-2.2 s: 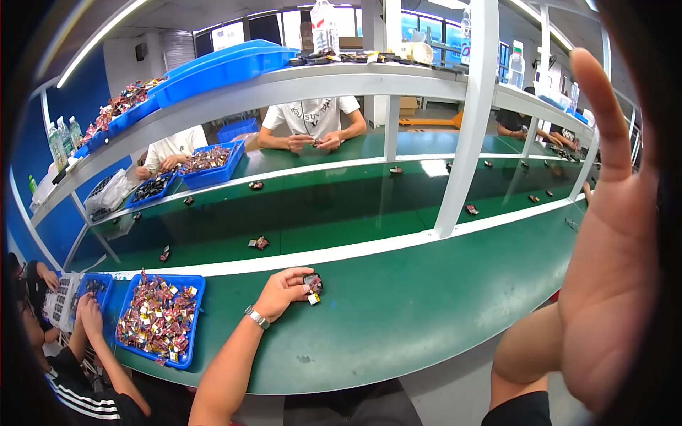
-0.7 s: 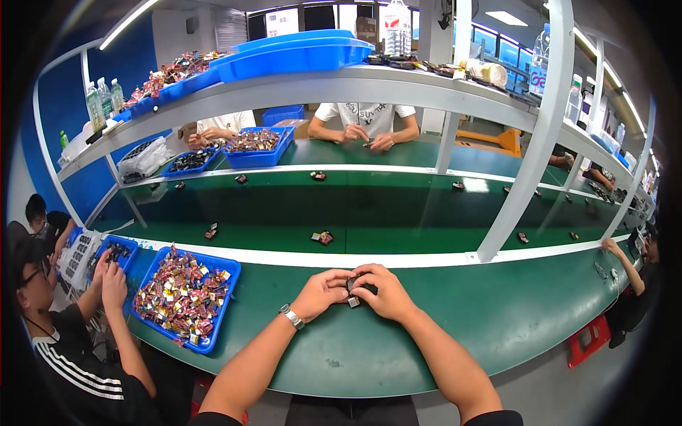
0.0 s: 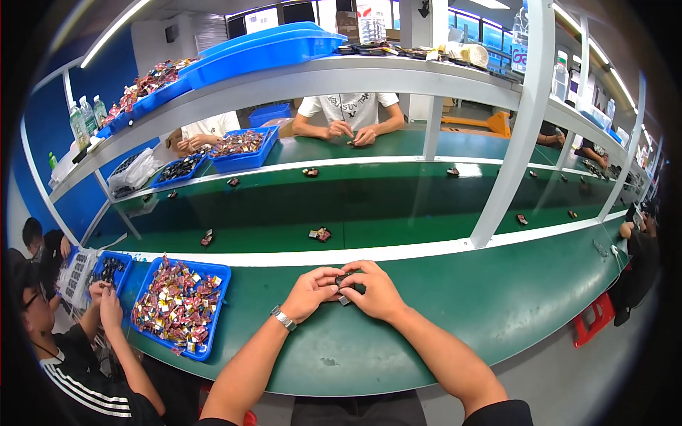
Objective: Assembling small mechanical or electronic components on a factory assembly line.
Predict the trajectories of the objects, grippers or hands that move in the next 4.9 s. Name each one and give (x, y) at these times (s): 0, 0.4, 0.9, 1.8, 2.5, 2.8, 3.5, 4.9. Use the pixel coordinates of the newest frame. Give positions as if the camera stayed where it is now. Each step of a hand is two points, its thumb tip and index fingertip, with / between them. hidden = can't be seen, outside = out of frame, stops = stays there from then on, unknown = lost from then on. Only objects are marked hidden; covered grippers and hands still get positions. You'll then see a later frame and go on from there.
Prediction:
small black housing with circuit board and battery: (342, 288) (341, 287) (336, 285) (336, 285) (335, 284) (337, 285) (338, 285) (447, 229)
small black housing with circuit board and battery: (320, 234) (320, 234) (320, 234) (320, 234) (320, 234) (320, 234) (320, 234) (394, 235)
left hand: (336, 287)/(343, 274) (335, 284)/(341, 272) (333, 282)/(339, 270) (336, 281)/(342, 268) (335, 280)/(341, 269) (335, 280)/(342, 269) (337, 280)/(342, 269) (326, 267)/(333, 260)
right hand: (346, 292)/(345, 288) (343, 289)/(341, 284) (344, 289)/(340, 282) (346, 282)/(344, 276) (347, 282)/(344, 278) (347, 284)/(345, 277) (344, 279)/(345, 276) (380, 235)/(392, 223)

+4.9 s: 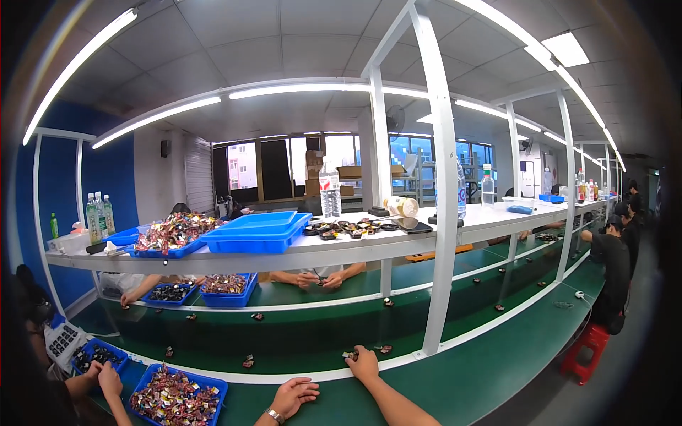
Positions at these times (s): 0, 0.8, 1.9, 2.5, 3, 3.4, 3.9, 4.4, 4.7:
small black housing with circuit board and battery: (351, 356) (304, 382) (310, 388) stops
left hand: (304, 386)/(309, 381) (310, 390)/(317, 381) (318, 400)/(320, 388) (315, 397)/(319, 389) stops
right hand: (346, 360)/(356, 350) (322, 395)/(318, 383) (326, 397)/(324, 394) (324, 399)/(321, 395) (321, 399)/(318, 394) stops

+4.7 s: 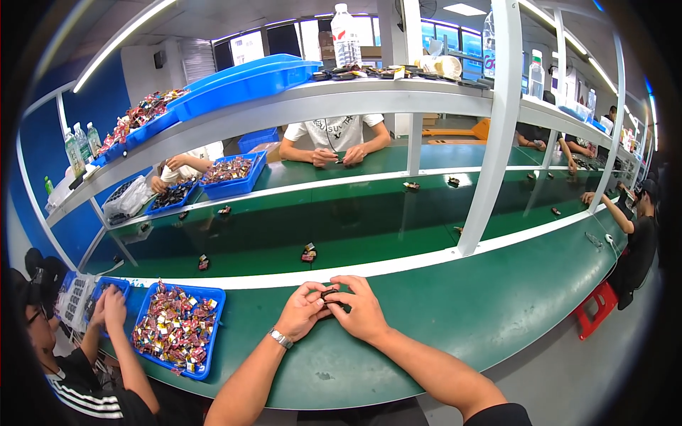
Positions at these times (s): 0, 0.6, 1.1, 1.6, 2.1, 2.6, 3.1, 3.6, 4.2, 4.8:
small black housing with circuit board and battery: (328, 296) (322, 297) (315, 300) (316, 302) (366, 248) (431, 240) stops
small black housing with circuit board and battery: (309, 253) (309, 253) (309, 253) (309, 253) (309, 253) (305, 257) (271, 323) (288, 306) (294, 307) (304, 310)
left hand: (323, 300)/(322, 290) (326, 298)/(327, 287) (328, 299)/(330, 289) (329, 299)/(331, 287) (325, 291)/(328, 284) (324, 291)/(327, 290) (319, 290)/(333, 300) (325, 297)/(330, 282) (330, 306)/(334, 288) (328, 302)/(333, 288)
right hand: (333, 306)/(330, 297) (335, 298)/(335, 292) (337, 300)/(334, 295) (337, 299)/(335, 293) (375, 250)/(380, 238) (341, 253)/(360, 241) (335, 312)/(327, 285) (335, 302)/(329, 292) (339, 305)/(337, 301) (337, 307)/(334, 304)

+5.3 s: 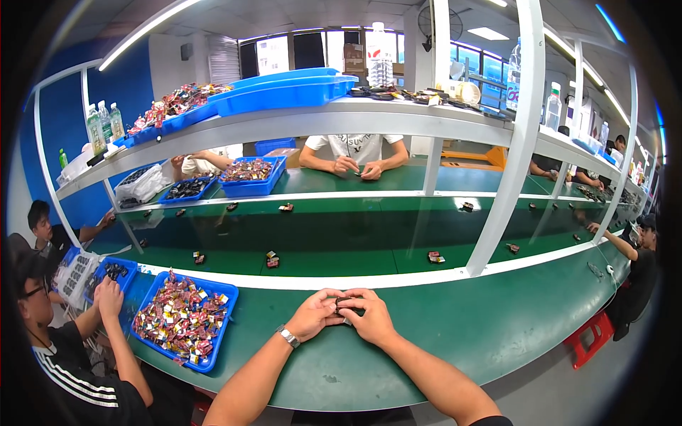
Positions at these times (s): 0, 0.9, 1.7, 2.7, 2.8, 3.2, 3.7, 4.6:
small black housing with circuit board and battery: (342, 307) (341, 302) (343, 304) (354, 301) (379, 285) (394, 258) (413, 258) (413, 258)
small black housing with circuit board and battery: (272, 259) (272, 259) (272, 259) (272, 259) (272, 259) (272, 259) (279, 267) (338, 305)
left hand: (336, 305)/(342, 296) (333, 301)/(337, 292) (337, 302)/(342, 292) (336, 296)/(338, 290) (322, 286)/(324, 284) (314, 280)/(315, 284) (310, 278)/(311, 281) (339, 304)/(346, 291)
right hand: (344, 311)/(340, 304) (339, 311)/(335, 302) (345, 305)/(345, 299) (361, 293)/(359, 287) (379, 279)/(377, 274) (386, 250)/(391, 243) (322, 269)/(337, 253) (352, 307)/(349, 299)

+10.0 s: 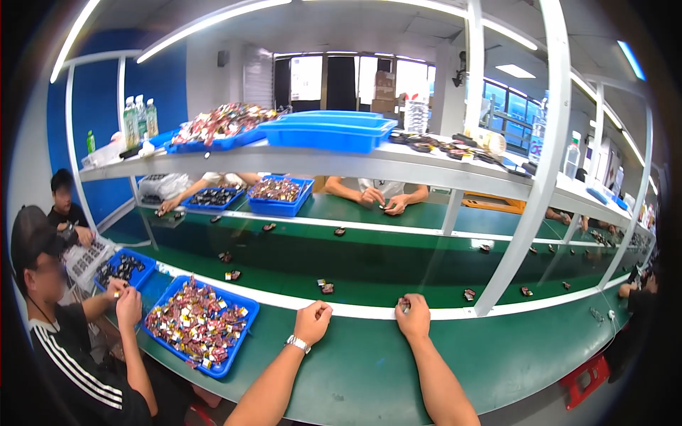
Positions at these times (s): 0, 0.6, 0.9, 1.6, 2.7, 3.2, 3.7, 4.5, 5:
small black housing with circuit board and battery: (325, 286) (331, 289) (368, 334) (386, 327) (391, 325) (395, 326) (398, 325) (402, 321) (396, 321)
left hand: (328, 309)/(329, 311) (322, 303)/(323, 307) (327, 306)/(328, 308) (350, 324)/(359, 320) (353, 332)/(360, 320) (349, 328)/(357, 320) (350, 327)/(354, 320) stops
right hand: (400, 306)/(405, 298) (329, 293)/(349, 282) (362, 336)/(370, 313) (359, 331)/(361, 320) (361, 334)/(362, 332) (359, 333)/(357, 330) (355, 335)/(353, 329) (356, 333)/(353, 326) (356, 329)/(359, 324)

